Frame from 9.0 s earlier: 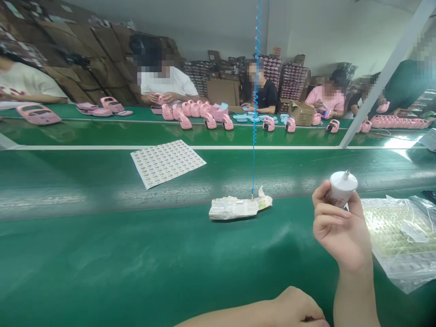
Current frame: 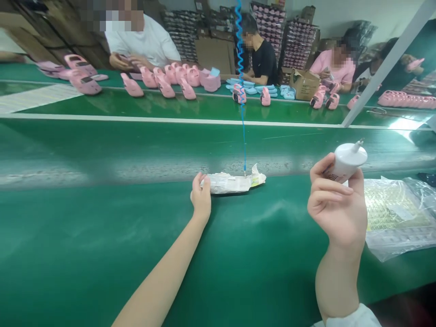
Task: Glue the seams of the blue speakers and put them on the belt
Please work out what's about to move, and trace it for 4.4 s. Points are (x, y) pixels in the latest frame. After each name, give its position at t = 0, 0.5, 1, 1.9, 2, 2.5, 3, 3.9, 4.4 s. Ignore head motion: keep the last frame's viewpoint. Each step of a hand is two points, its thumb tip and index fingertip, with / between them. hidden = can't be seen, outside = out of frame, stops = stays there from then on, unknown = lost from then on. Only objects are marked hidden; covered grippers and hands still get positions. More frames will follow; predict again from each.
white glue tube: (346, 163) (339, 164) (353, 163) (368, 164) (367, 164) (364, 163) (366, 164) (371, 164) (371, 164)
crumpled white paper wad: (233, 183) (238, 185) (233, 182) (237, 186) (238, 186) (242, 187) (242, 187) (247, 188) (247, 191)
left hand: (205, 178)/(200, 174) (233, 197)/(230, 180) (211, 182)/(201, 170) (204, 193)/(202, 177) (206, 193)/(205, 180) (216, 195)/(214, 193) (221, 191)/(217, 197) (232, 185)/(231, 190) (243, 202)/(241, 195)
right hand: (348, 166)/(338, 163) (341, 167)/(329, 166) (352, 166)/(344, 164) (365, 167)/(357, 160) (365, 166)/(358, 159) (361, 165)/(355, 161) (363, 165)/(357, 163) (367, 166)/(360, 160) (368, 167)/(361, 161)

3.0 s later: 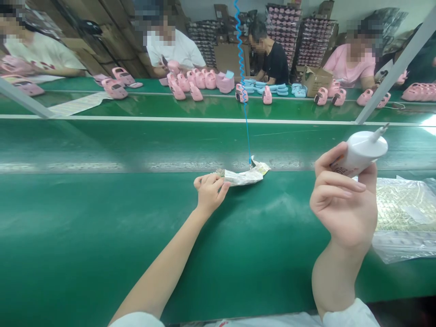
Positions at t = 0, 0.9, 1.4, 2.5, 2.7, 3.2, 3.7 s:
white glue tube: (360, 153) (366, 154) (366, 154) (373, 153) (376, 154) (372, 152) (358, 156)
left hand: (228, 182)/(225, 188) (239, 178)/(239, 183) (248, 194)/(247, 188) (248, 203)/(245, 188) (242, 196)/(241, 186) (222, 179)/(223, 167) (299, 281)/(297, 276)
right hand: (360, 156)/(348, 151) (365, 157)/(352, 149) (365, 158)/(353, 150) (368, 163)/(361, 153) (375, 164)/(365, 152) (376, 162)/(363, 153) (363, 158)/(347, 151)

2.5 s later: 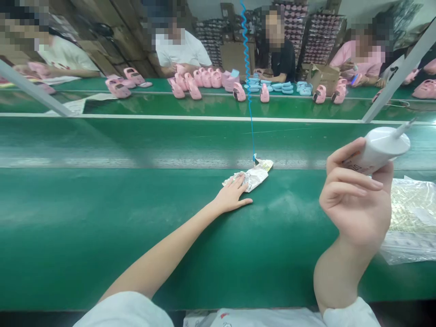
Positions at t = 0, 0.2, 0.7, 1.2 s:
white glue tube: (379, 151) (382, 152) (378, 150) (363, 154)
crumpled white paper wad: (251, 178) (249, 179) (245, 171) (241, 172)
left hand: (251, 200)/(249, 185) (246, 193)/(245, 184) (226, 176)/(227, 164) (301, 278)/(300, 273)
right hand: (374, 162)/(366, 151) (381, 163)/(370, 150) (382, 161)/(369, 151) (369, 157)/(352, 149)

